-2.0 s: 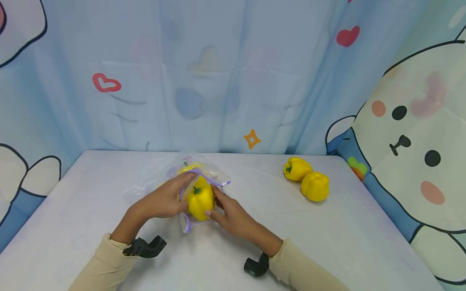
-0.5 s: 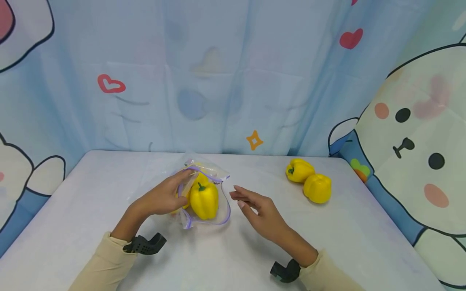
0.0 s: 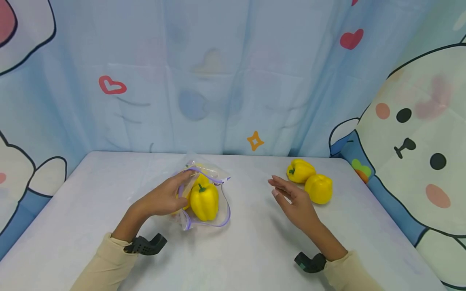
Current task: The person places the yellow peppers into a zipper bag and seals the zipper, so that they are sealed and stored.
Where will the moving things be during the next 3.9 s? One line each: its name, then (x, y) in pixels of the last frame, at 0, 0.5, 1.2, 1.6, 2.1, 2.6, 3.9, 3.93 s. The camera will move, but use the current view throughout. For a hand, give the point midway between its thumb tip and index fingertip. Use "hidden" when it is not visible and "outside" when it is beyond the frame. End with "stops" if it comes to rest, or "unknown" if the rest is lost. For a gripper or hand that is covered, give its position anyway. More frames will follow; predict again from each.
yellow bell pepper: (319, 188) (314, 188) (318, 189) (318, 189) (302, 192) (275, 196) (219, 216) (219, 216)
right hand: (284, 182) (317, 171) (331, 176) (329, 179) (312, 182) (287, 187) (232, 207) (232, 207)

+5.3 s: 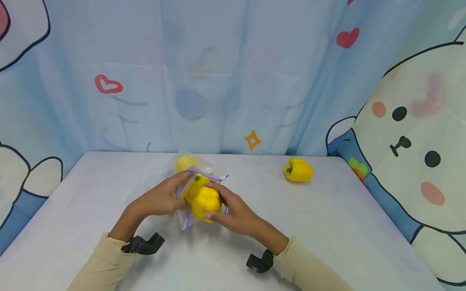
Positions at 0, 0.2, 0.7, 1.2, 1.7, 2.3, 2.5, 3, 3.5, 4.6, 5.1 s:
yellow bell pepper: (207, 205) (206, 205) (204, 202) (200, 206) stops
right hand: (219, 198) (218, 199) (215, 196) (217, 197) (215, 198) (222, 192) (228, 186) (253, 173) (274, 170) (306, 161) (306, 164)

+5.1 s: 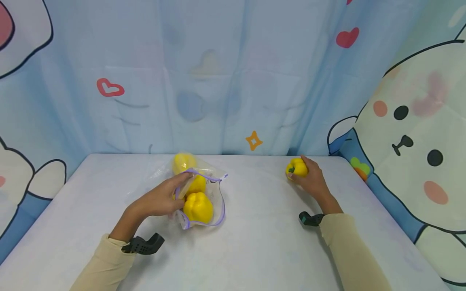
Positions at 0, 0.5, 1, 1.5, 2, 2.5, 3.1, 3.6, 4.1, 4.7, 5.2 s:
yellow bell pepper: (297, 169) (297, 170) (294, 164) (278, 163) (261, 167) (246, 178) (231, 193) (218, 210) (210, 210) (205, 207) (203, 198)
right hand: (308, 164) (309, 164) (305, 158) (288, 157) (272, 163) (258, 173) (244, 186) (231, 201) (223, 202) (219, 199) (217, 192)

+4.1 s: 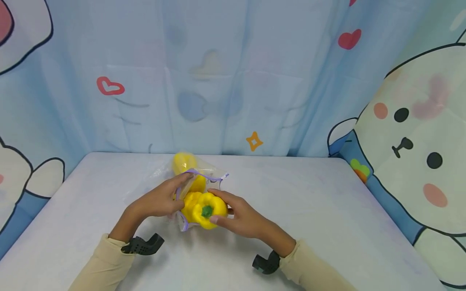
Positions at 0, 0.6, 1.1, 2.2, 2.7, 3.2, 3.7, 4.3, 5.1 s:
yellow bell pepper: (210, 210) (205, 207) (203, 198) (205, 198) (202, 196) (203, 196) (199, 214) stops
right hand: (223, 202) (219, 199) (217, 192) (222, 189) (224, 189) (226, 192) (240, 177) (235, 174) (234, 176)

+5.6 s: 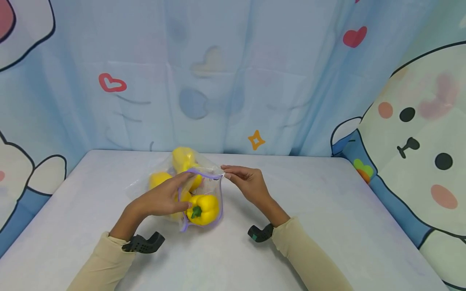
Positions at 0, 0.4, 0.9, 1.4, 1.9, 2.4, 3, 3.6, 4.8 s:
clear zipper bag with purple seal: (182, 184) (182, 184) (183, 185) (183, 186) (184, 187) (184, 188) (185, 184) (194, 178) (209, 191)
yellow bell pepper: (193, 176) (193, 176) (193, 176) (193, 176) (193, 176) (193, 176) (193, 176) (207, 168) hidden
yellow bell pepper: (203, 209) (203, 209) (203, 209) (203, 209) (203, 209) (203, 209) (198, 196) (194, 179) (193, 180)
left hand: (207, 187) (204, 187) (204, 185) (208, 191) (209, 200) (199, 210) (188, 194) (177, 175) (173, 152)
right hand: (238, 173) (241, 172) (243, 168) (242, 169) (242, 169) (242, 170) (245, 166) (256, 157) (286, 143)

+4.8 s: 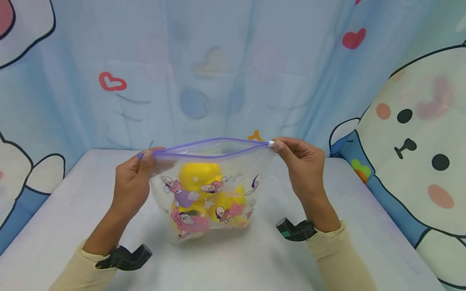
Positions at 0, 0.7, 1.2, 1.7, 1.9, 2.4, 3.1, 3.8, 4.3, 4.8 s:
clear zipper bag with purple seal: (210, 191) (207, 190) (210, 190) (214, 193) (214, 193) (214, 193) (213, 195) (215, 196) (218, 195) (222, 195)
yellow bell pepper: (200, 179) (199, 175) (201, 175) (205, 188) (205, 188) (206, 189) (206, 188) (207, 188) (210, 185) (212, 181)
left hand: (173, 152) (171, 146) (188, 127) (273, 135) (282, 139) (279, 147) (277, 153) (274, 154) (270, 155) (245, 160)
right hand: (287, 143) (272, 155) (272, 154) (271, 157) (272, 158) (271, 160) (270, 162) (273, 160) (275, 158) (278, 155)

